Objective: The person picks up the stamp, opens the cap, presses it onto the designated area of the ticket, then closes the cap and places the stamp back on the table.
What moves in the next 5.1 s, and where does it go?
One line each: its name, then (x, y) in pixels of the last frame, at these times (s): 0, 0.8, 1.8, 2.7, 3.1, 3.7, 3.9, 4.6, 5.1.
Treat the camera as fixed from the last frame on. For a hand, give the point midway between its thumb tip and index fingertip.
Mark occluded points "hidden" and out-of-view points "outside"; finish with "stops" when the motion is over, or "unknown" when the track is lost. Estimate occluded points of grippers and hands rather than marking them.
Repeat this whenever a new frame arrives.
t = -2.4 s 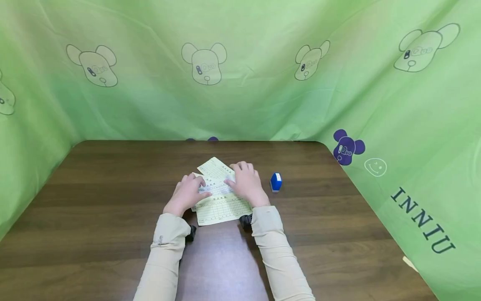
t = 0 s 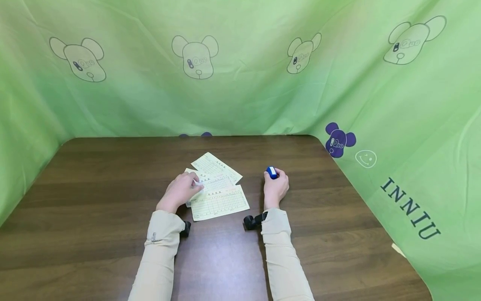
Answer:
blue stamp: (272, 173) (260, 168) (232, 169) (220, 171) (216, 172) stops
clear plastic stamp cap: hidden (253, 173) (228, 176) (214, 179) (209, 178) (205, 175) stops
left hand: (213, 185) (215, 184) (219, 181) (222, 180) stops
right hand: (282, 170) (271, 164) (244, 166) (231, 169) stops

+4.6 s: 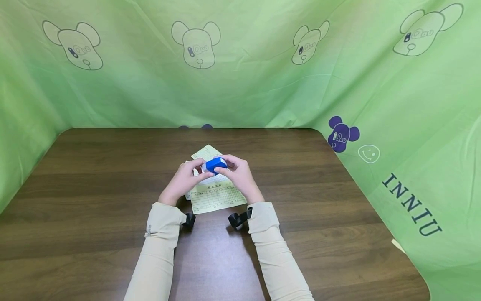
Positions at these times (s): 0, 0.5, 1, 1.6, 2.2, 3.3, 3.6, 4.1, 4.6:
clear plastic stamp cap: (205, 169) (205, 169) (205, 170) (206, 170) (203, 169) (183, 170) (178, 170) (172, 170) (166, 172)
left hand: (224, 173) (224, 174) (224, 174) (225, 173) (220, 170) (199, 170) (194, 170) (189, 170) (182, 171)

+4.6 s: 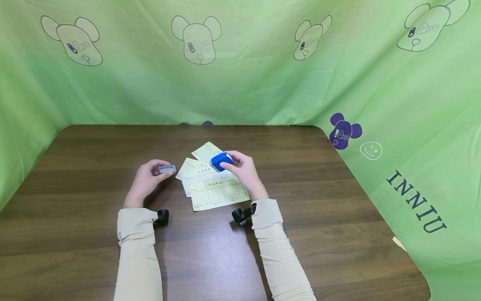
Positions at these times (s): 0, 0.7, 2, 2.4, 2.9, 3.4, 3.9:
blue stamp: (221, 161) (222, 162) (222, 162) (224, 163) (232, 170) (237, 174) (240, 177)
left hand: (182, 169) (179, 172) (179, 170) (197, 168) (221, 179) (224, 187) (226, 189)
right hand: (234, 158) (234, 159) (235, 158) (236, 159) (244, 167) (249, 172) (252, 174)

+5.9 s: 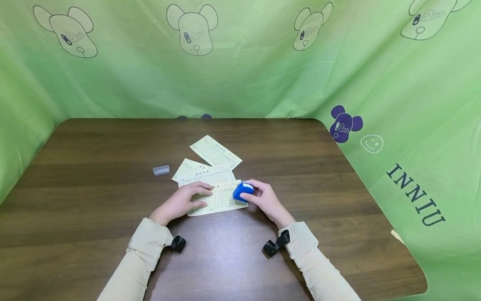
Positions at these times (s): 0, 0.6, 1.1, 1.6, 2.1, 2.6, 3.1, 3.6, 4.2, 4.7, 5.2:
blue stamp: (243, 192) (243, 196) (243, 200) (242, 201) (242, 201) (241, 202) stops
right hand: (253, 189) (252, 195) (251, 200) (249, 200) (249, 201) (249, 202) stops

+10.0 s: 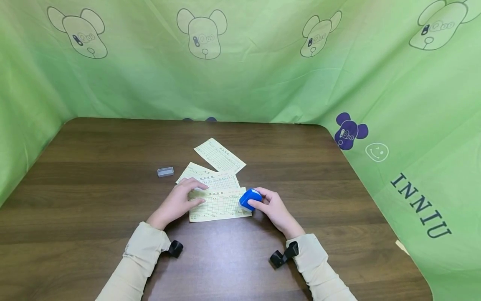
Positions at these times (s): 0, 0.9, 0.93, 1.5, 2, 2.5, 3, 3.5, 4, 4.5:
white paper ticket: (213, 181) (213, 181) (213, 181) (213, 181) (213, 181) (211, 182) (210, 181) (209, 181) (207, 178) (205, 175)
left hand: (219, 195) (201, 186) (201, 186) (197, 183) (196, 183) (197, 184) (196, 187) (196, 184) (193, 180) (191, 177)

